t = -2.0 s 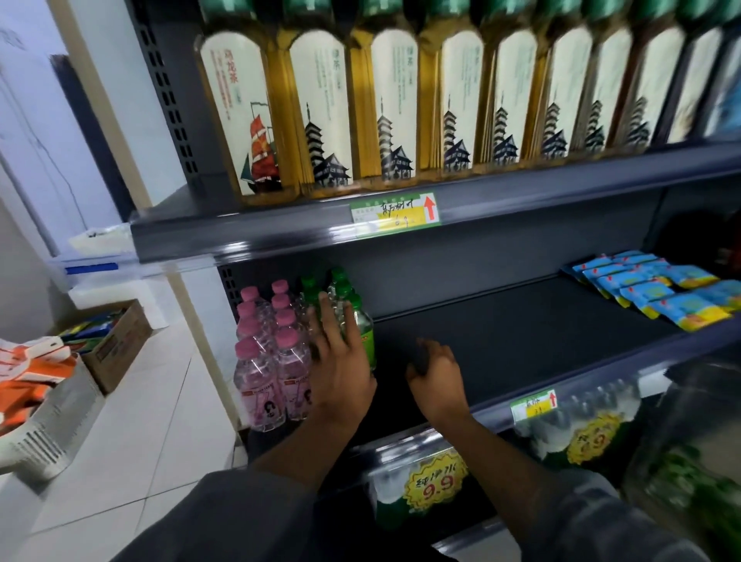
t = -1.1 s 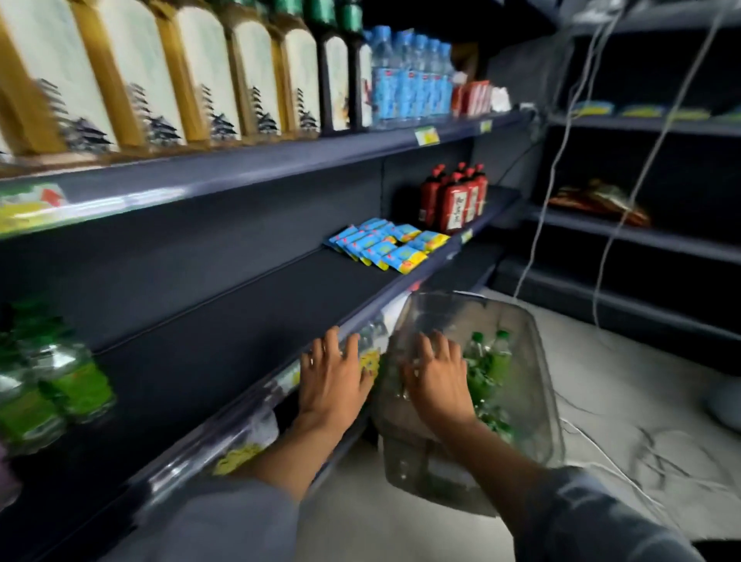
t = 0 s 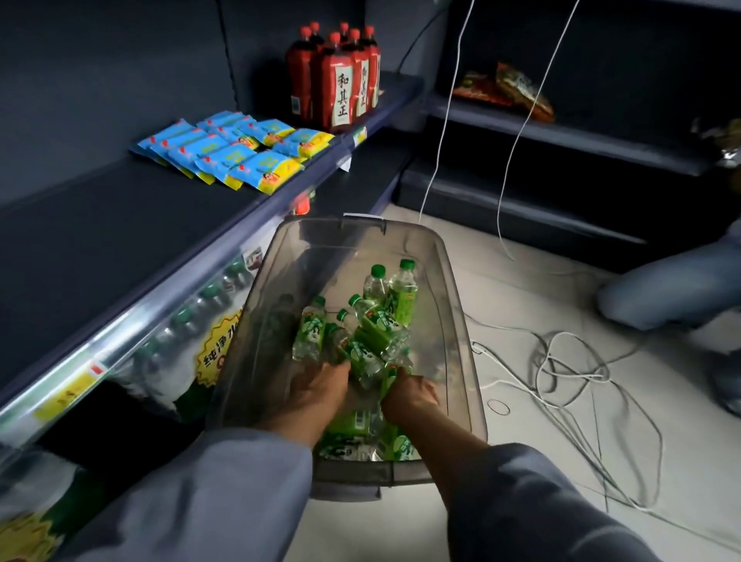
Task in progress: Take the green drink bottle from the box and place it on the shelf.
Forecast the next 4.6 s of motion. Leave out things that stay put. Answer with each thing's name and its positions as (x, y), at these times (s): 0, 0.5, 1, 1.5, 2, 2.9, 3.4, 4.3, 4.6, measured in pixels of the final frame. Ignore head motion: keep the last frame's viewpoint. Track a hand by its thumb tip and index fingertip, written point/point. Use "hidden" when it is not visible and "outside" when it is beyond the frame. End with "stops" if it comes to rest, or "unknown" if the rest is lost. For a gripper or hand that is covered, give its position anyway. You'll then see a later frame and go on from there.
small green drink bottle: (351, 422) (359, 422) (358, 399) (311, 327) (12, 305) hidden hidden hidden hidden
small green drink bottle: (397, 440) (393, 434) (399, 397) (401, 320) (91, 440) hidden hidden hidden outside
left hand: (360, 379)/(339, 375) (351, 447)/(357, 406) (347, 425)/(352, 381) (318, 361)/(304, 292) (70, 331)/outside unknown
right hand: (394, 393)/(398, 376) (381, 404)/(392, 391) (369, 381)/(376, 352) (371, 315)/(375, 277) (211, 316)/(207, 272) outside unknown

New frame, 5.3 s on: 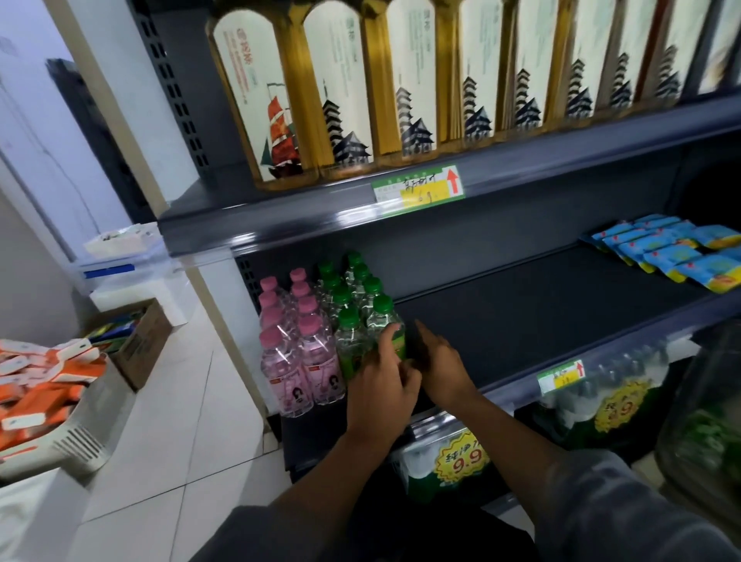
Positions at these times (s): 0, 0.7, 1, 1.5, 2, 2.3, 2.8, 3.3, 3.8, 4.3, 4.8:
small green drink bottle: hidden hidden outside outside outside outside outside outside outside outside (483, 296)
small green drink bottle: hidden hidden outside outside outside outside outside outside outside outside (550, 310)
left hand: (406, 369)/(393, 325) (654, 404)/(635, 376) outside outside outside outside outside outside outside outside/(723, 287) (499, 307)/(497, 273)
right hand: (406, 359)/(413, 321) (739, 439)/outside outside outside outside outside outside outside outside outside (523, 317)/(571, 278)

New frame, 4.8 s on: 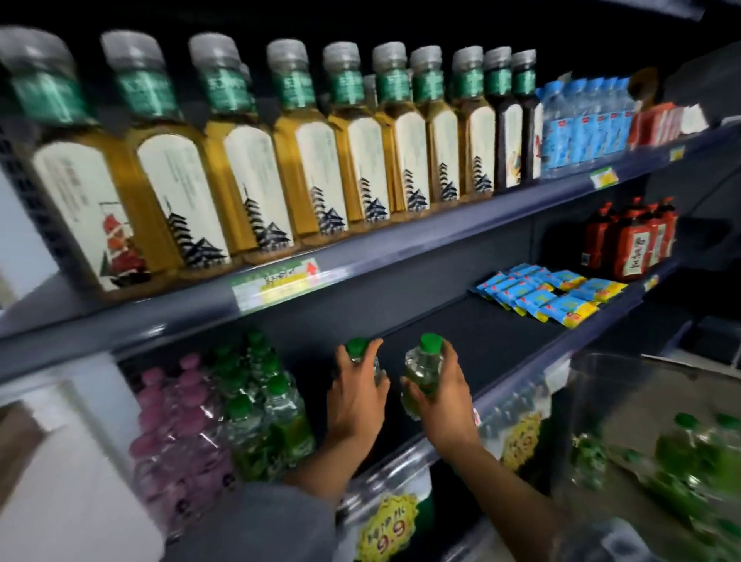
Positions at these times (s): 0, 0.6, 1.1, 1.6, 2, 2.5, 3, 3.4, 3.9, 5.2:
small green drink bottle: (359, 371) (318, 375) (300, 362) (289, 349) (284, 345) (280, 343) (282, 339) (283, 344) (285, 350) (285, 350)
small green drink bottle: (423, 373) (380, 385) (350, 369) (322, 348) (313, 345) stops
left hand: (384, 374)/(379, 341) (337, 398)/(333, 362) (318, 377)/(311, 348) (318, 359)/(293, 331) (302, 358)/(287, 325) (300, 355)/(288, 326) (311, 342)/(291, 327) (321, 357)/(317, 318) (520, 404)/(518, 377) (615, 485)/(617, 458)
right hand: (406, 380)/(440, 339) (372, 414)/(398, 374) (356, 398)/(369, 358) (346, 389)/(335, 352) (337, 388)/(331, 346) (327, 388)/(327, 350) (318, 381)/(329, 348) (370, 387)/(372, 348) (560, 405)/(566, 378) (690, 539)/(689, 524)

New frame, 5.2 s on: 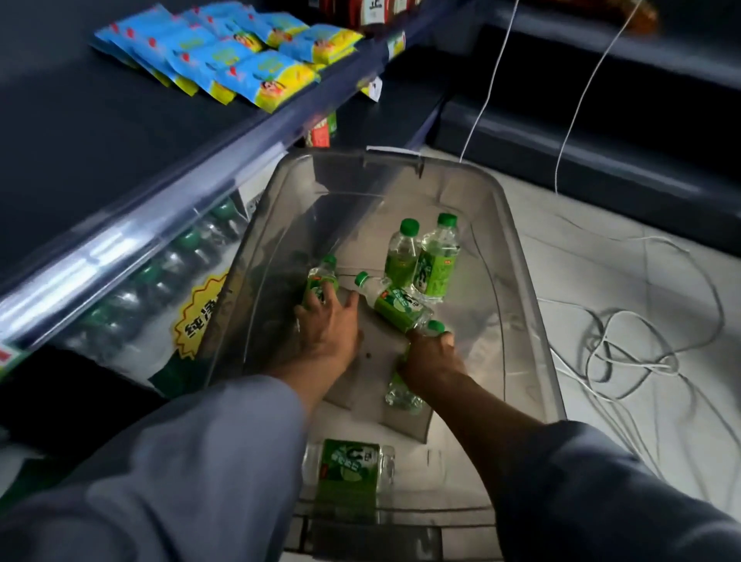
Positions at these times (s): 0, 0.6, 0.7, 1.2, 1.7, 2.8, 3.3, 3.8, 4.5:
small green drink bottle: (321, 287) (324, 308) (329, 313) (356, 277) (230, 212) hidden hidden hidden hidden
small green drink bottle: (415, 366) (417, 365) (420, 368) (432, 310) (426, 223) hidden hidden hidden hidden
left hand: (345, 323)/(350, 290) (356, 341)/(345, 290) (365, 350)/(351, 299) (389, 323)/(386, 262) (317, 294)/(296, 190) outside unknown
right hand: (407, 356)/(409, 338) (397, 369)/(408, 348) (397, 372)/(411, 348) (391, 318)/(412, 284) (374, 294)/(392, 210) outside outside outside outside

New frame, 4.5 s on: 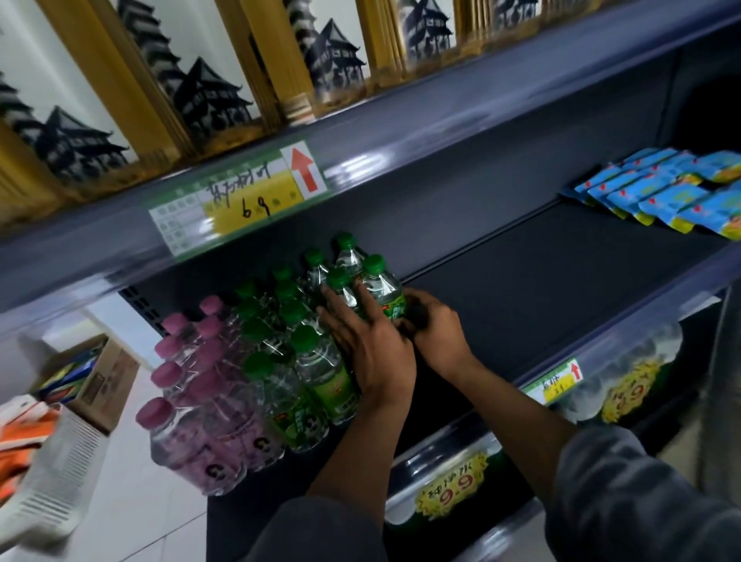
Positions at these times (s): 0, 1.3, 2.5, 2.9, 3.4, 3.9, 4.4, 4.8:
small green drink bottle: (384, 293) (369, 292) stops
left hand: (393, 333)/(354, 284) (383, 338)/(352, 314) (693, 372)/(680, 328) outside outside outside outside outside
right hand: (405, 325)/(401, 294) (383, 337)/(386, 284) outside outside outside outside outside outside

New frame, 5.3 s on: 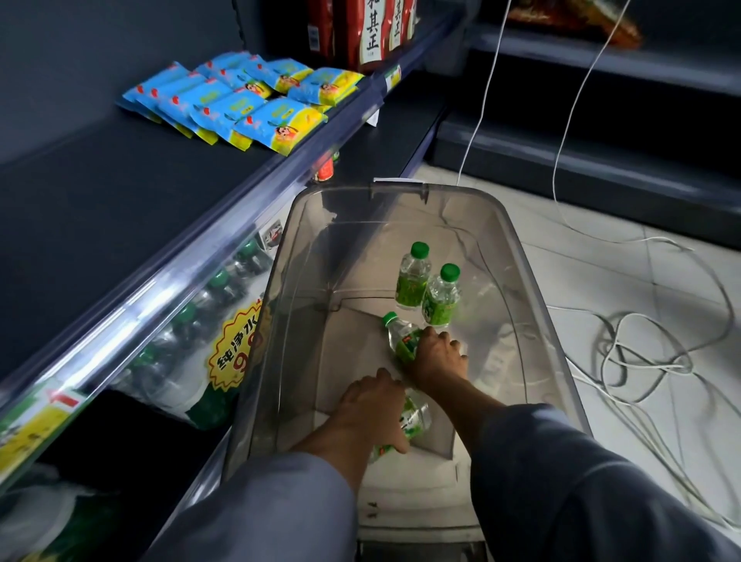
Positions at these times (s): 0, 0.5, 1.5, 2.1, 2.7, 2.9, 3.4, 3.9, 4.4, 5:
small green drink bottle: (402, 423) (394, 369) (380, 247) (312, 221) outside hidden hidden hidden hidden hidden
small green drink bottle: (406, 342) (413, 299) (463, 322) (419, 273) outside outside outside outside hidden hidden
left hand: (404, 444)/(395, 389) (405, 392)/(395, 317) (430, 259)/(348, 228) (380, 293)/(295, 146) outside unknown
right hand: (404, 363)/(428, 338) (396, 323)/(429, 305) (435, 342)/(496, 315) (379, 295)/(458, 229) outside/(56, 215) outside outside outside outside outside

